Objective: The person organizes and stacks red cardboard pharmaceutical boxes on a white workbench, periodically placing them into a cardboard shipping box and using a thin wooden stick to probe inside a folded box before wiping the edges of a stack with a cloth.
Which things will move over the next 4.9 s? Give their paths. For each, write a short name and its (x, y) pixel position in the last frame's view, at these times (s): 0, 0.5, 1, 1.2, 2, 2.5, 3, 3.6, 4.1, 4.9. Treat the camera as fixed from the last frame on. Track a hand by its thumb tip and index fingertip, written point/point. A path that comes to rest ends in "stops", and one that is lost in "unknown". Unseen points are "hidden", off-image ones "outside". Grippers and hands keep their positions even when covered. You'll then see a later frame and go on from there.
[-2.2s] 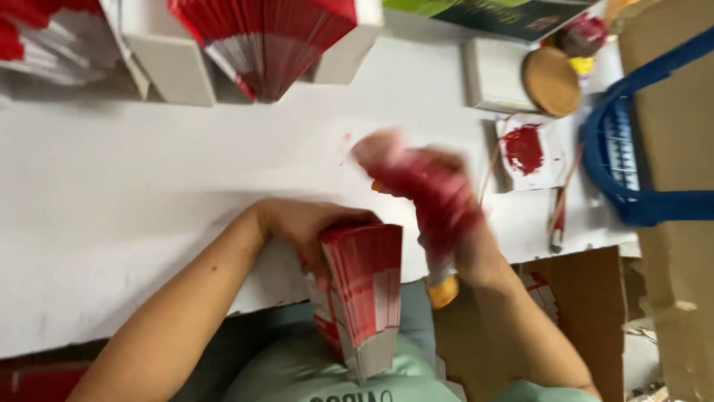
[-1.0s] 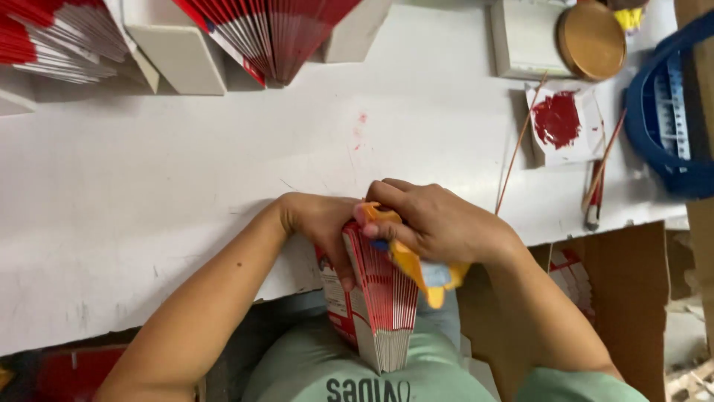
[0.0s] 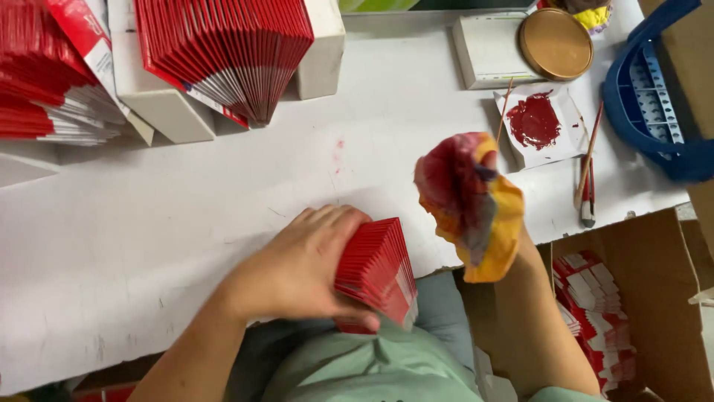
stack of flat red-and-white boxes: (376, 274) (368, 274) (381, 311) (388, 293) (385, 283) (383, 301) (380, 313) (380, 287) (358, 196) (335, 189)
red-stained yellow-edged cloth: (471, 203) (412, 253) (396, 287) (439, 272) (435, 302) (415, 270) (397, 283) (437, 267) (519, 237) (376, 210)
left hand: (366, 336)/(371, 233) (380, 327)/(353, 248) (376, 312)/(367, 265) (359, 297)/(361, 266) (353, 302)/(363, 271) (355, 310)/(364, 284) (352, 308)/(362, 286) (364, 309)/(363, 266) (324, 218)/(325, 165) (360, 219)/(350, 188)
right hand: (481, 151)/(442, 178) (410, 252)/(406, 242) (397, 283)/(394, 268) (424, 271)/(425, 263) (428, 294)/(427, 281) (412, 275)/(412, 266) (403, 278)/(407, 270) (430, 253)/(436, 247) (554, 181)/(496, 149) (381, 165)/(380, 158)

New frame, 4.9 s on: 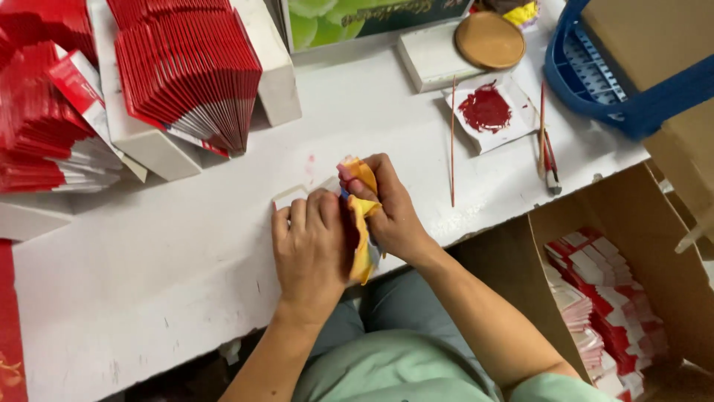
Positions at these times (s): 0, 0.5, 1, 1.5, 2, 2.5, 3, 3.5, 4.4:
stack of flat red-and-white boxes: (324, 207) (341, 212) (322, 216) (314, 221) (289, 240) (242, 275) (258, 267) (216, 230) (225, 233)
red-stained yellow-edged cloth: (359, 218) (392, 197) (392, 186) stops
red-and-white Rx box: hidden hidden hidden hidden hidden hidden hidden (434, 218) (357, 327)
left hand: (349, 228)/(334, 203) (334, 226)/(316, 194) (351, 224)/(297, 191) (345, 225)/(296, 195) (341, 240)/(272, 189) (311, 273)/(231, 222) (318, 290)/(236, 221) (255, 255)/(261, 221) (349, 376)/(365, 277)
right hand: (356, 181)/(356, 177) (395, 164)/(377, 160) (383, 230)/(370, 221) (374, 234)/(365, 225) (355, 261)/(332, 254) (322, 279)/(309, 269) (336, 280)/(316, 282) (477, 208)/(483, 200) (372, 285)/(366, 278)

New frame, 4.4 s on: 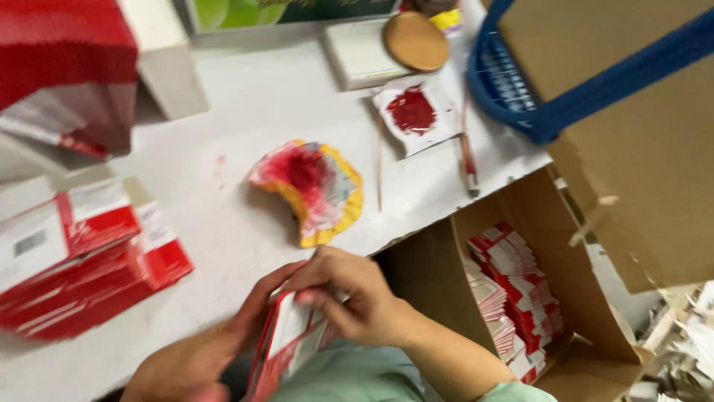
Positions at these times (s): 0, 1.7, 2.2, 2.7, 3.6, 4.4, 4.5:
thin wooden stick: (378, 165) (359, 340) (397, 365) outside outside outside outside
red-and-white Rx box: (288, 341) (239, 358) (253, 361) outside outside outside outside
left hand: outside/(300, 278) (261, 383)/(145, 348) outside/(190, 314) outside/(4, 382) outside/(21, 393) outside/(16, 394) outside/(13, 400)
right hand: (305, 292)/(297, 285) (441, 376)/(434, 347) (390, 378)/(359, 361) outside outside outside outside

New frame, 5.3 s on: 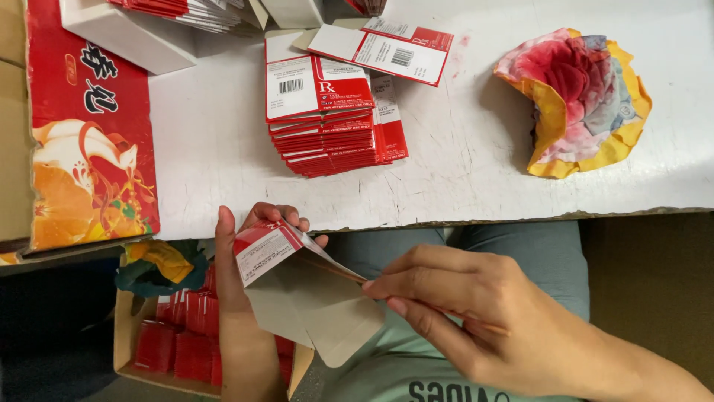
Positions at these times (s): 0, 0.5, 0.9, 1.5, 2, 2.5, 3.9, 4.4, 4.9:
thin wooden stick: (348, 276) (328, 291) (329, 302) (346, 289) (347, 294) (347, 304) (368, 290) (328, 273) (347, 297)
red-and-white Rx box: (303, 288) (295, 291) (287, 299) (278, 288) (273, 290) (251, 278) (290, 278) (273, 245) (280, 278)
left hand: (219, 210)/(272, 224) (205, 214)/(267, 224) (206, 210)/(269, 229) (206, 207)/(265, 220) (192, 213)/(261, 221) (155, 243)/(222, 253) (154, 295)/(219, 256) (134, 269)/(206, 247) (154, 279)/(213, 266)
right hand: (399, 306)/(373, 295) (388, 317)/(353, 310) (398, 328)/(362, 331) (384, 316)/(372, 302) (387, 315)/(377, 310) (399, 348)/(390, 332) (416, 341)/(399, 319) (383, 299)/(362, 282) (431, 337)/(430, 315)

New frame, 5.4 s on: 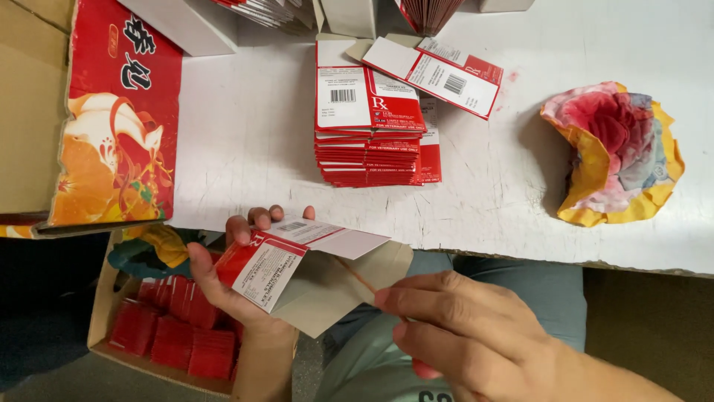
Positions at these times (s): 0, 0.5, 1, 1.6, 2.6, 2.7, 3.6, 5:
thin wooden stick: (363, 280) (374, 315) (367, 314) (352, 290) outside outside (641, 133) (641, 133)
red-and-white Rx box: (309, 268) (290, 290) (299, 291) (299, 293) (299, 209) (324, 206) (476, 282) (341, 391)
left hand: (184, 249)/(245, 249) (190, 219)/(255, 238) (204, 212)/(269, 234) (170, 266)/(250, 253) (258, 243)/(260, 227) (271, 252)/(275, 226) (398, 255)/(382, 247) (238, 332)/(306, 282)
right hand: (404, 354)/(410, 321) (486, 371)/(457, 342) (414, 353)/(399, 340) (454, 309)/(422, 309) outside outside (474, 271)/(453, 232) (364, 340)/(348, 312)

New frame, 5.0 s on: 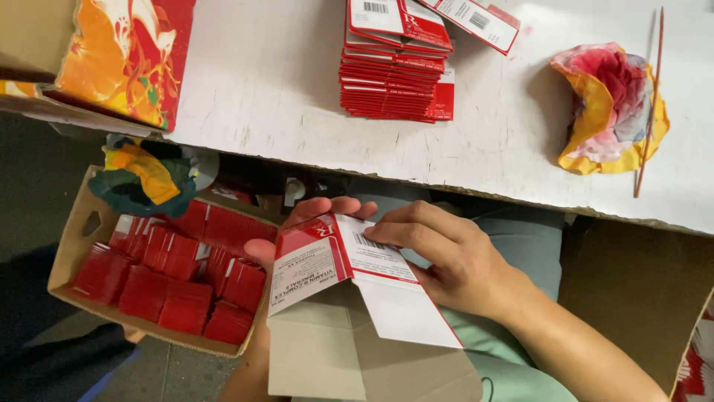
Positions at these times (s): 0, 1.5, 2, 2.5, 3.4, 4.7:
thin wooden stick: (653, 103) outside (450, 267) (472, 180) (426, 181) (452, 194)
red-and-white Rx box: (357, 313) (325, 191) (314, 199) (320, 199) (312, 198) (291, 233)
left hand: (244, 253)/(323, 207) (225, 126)/(286, 132) (221, 136)/(285, 137) (220, 138)/(286, 137) (221, 139)/(286, 139) (186, 178)/(257, 187)
right hand: (383, 266)/(375, 233) (644, 307)/outside (602, 361)/(587, 340) (541, 284)/(492, 254) (513, 185)/(460, 211) (527, 218)/(473, 241)

